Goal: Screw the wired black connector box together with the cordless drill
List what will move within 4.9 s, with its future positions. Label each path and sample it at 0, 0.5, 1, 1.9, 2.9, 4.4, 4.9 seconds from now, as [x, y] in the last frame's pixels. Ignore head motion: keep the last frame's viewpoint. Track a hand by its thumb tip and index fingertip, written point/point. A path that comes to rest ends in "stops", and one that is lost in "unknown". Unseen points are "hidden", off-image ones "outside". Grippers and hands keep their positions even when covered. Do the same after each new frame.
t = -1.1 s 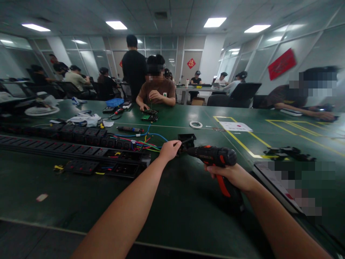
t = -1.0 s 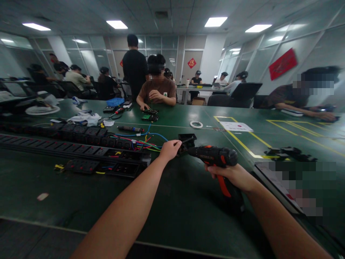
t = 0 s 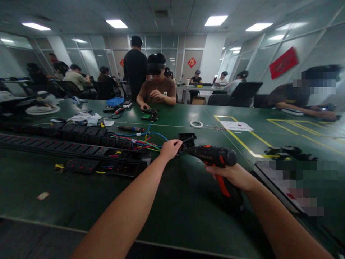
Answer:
black and orange cordless drill: [217, 157] [217, 157] [216, 158] [216, 158] [216, 158] [204, 150] [218, 157]
wired black connector box: [186, 142] [186, 141] [186, 142] [186, 142] [186, 142] [193, 142] [193, 142]
left hand: [181, 142]/[182, 141] [182, 142]/[182, 141] [181, 142]/[182, 141] [182, 142]/[182, 141] [182, 142]/[182, 141] [260, 169]/[263, 164] [316, 213]/[294, 171]

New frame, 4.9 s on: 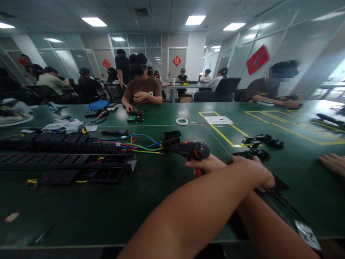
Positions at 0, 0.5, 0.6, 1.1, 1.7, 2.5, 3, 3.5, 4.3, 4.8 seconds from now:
left hand: [275, 189]/[260, 155] [257, 233]/[250, 230] [201, 175]/[201, 182] [169, 141]/[168, 139] [167, 140]/[168, 140] stops
right hand: [186, 164]/[185, 160] [187, 164]/[188, 163] [187, 164]/[187, 163] [185, 164]/[187, 163] [185, 164]/[186, 164] [184, 165]/[189, 167] [184, 165]/[186, 164] stops

